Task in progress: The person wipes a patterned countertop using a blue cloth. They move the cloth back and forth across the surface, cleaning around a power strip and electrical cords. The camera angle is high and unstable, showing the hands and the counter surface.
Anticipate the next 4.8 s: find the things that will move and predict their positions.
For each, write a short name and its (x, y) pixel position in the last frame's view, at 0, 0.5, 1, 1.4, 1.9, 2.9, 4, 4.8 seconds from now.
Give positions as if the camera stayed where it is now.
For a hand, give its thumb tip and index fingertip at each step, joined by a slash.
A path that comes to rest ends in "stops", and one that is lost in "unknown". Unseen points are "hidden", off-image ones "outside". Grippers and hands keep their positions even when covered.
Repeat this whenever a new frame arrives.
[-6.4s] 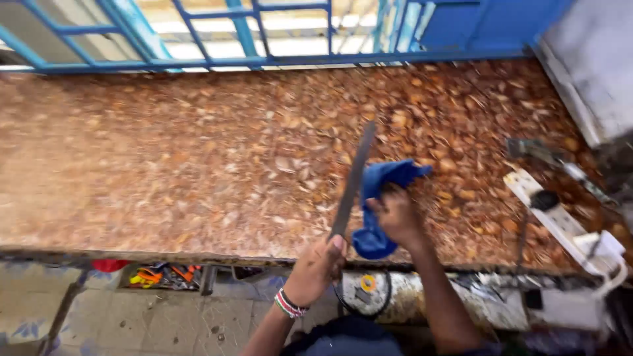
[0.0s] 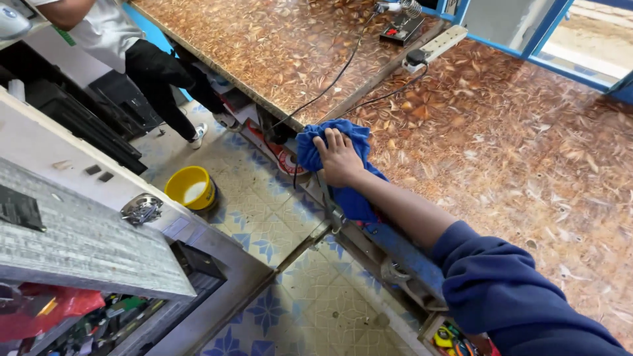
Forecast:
blue cloth: (341, 166) (485, 283) (572, 262) (527, 126) (461, 55) (441, 75) (427, 126) (425, 121)
right hand: (323, 172)/(316, 140) (491, 293)/(487, 254) (555, 218)/(595, 205) (517, 92)/(527, 78) (447, 32)/(452, 17) (414, 43)/(420, 43) (384, 137)/(389, 109) (425, 74)/(444, 74)

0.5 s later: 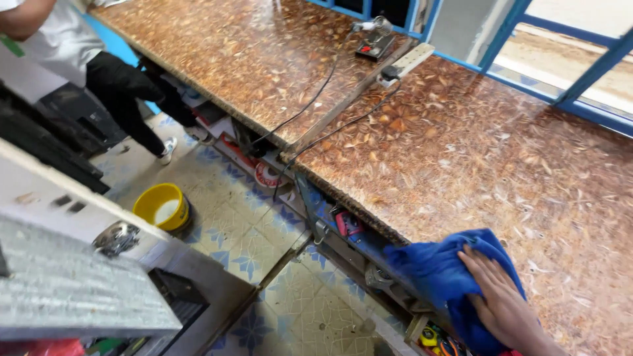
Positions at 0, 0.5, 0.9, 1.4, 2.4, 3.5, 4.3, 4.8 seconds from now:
blue cloth: (460, 282) (531, 255) (483, 134) (422, 71) (407, 89) (398, 138) (395, 132) (351, 135)
right hand: (466, 290)/(460, 254) (514, 216)/(545, 202) (473, 104)/(480, 91) (409, 50)/(413, 37) (381, 61)/(386, 61) (359, 150)/(362, 123) (393, 89)/(409, 89) (305, 135)/(310, 117)

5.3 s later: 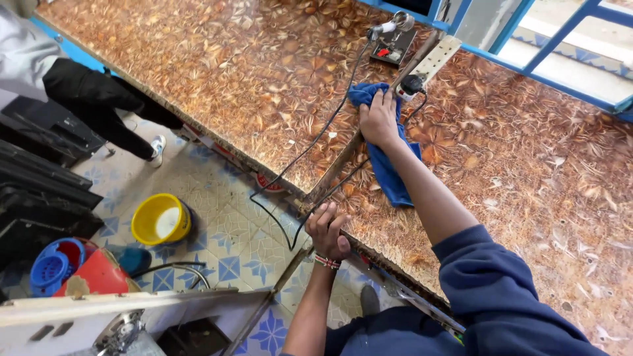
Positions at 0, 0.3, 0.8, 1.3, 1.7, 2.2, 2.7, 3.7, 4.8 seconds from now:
blue cloth: (388, 146) (387, 148) (387, 165) (382, 161) (383, 161) (381, 160) (381, 160) (381, 193) (376, 204)
right hand: (361, 107)/(380, 91) (359, 113)/(375, 93) (350, 154)/(360, 128) (357, 116)/(371, 107) (358, 116)/(372, 108) (357, 115)/(371, 107) (358, 115)/(372, 106) (344, 176)/(332, 162) (334, 188)/(318, 181)

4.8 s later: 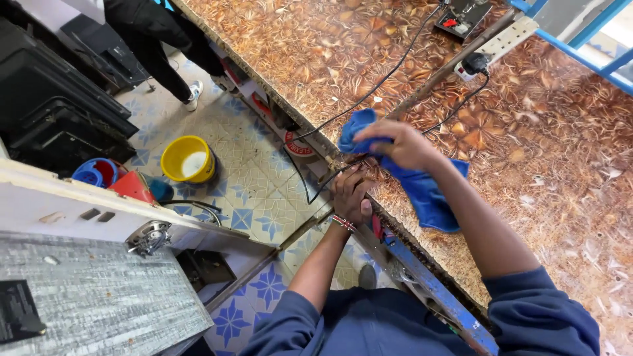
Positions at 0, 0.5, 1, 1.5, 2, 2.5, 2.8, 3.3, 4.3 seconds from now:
blue cloth: (410, 173) (388, 165) (403, 171) (458, 200) (514, 250) (515, 241) (499, 235) (478, 228) (395, 174)
left hand: (368, 202)/(375, 182) (367, 201)/(372, 182) (368, 203)/(371, 184) (376, 200)/(386, 180) (378, 194)/(384, 181) (374, 167)/(376, 166) (346, 118)/(353, 121) (348, 119)/(354, 122) (343, 122)/(352, 120)
right hand: (371, 148)/(358, 138) (342, 160)/(327, 145) (355, 158)/(346, 140) (446, 186)/(449, 168) (455, 233)/(472, 208) (461, 219)/(477, 200) (457, 190)/(490, 183) (512, 233)/(519, 237) (356, 186)/(357, 165)

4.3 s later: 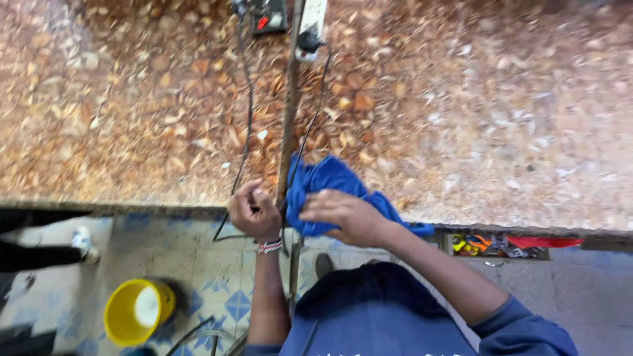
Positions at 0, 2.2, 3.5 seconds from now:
blue cloth: (336, 196) (505, 213) (477, 195)
left hand: (254, 189)/(259, 181) (393, 204)/(399, 201) (404, 216)/(409, 211)
right hand: (316, 237)/(300, 215) (531, 184)/(531, 173) (495, 174)/(507, 161)

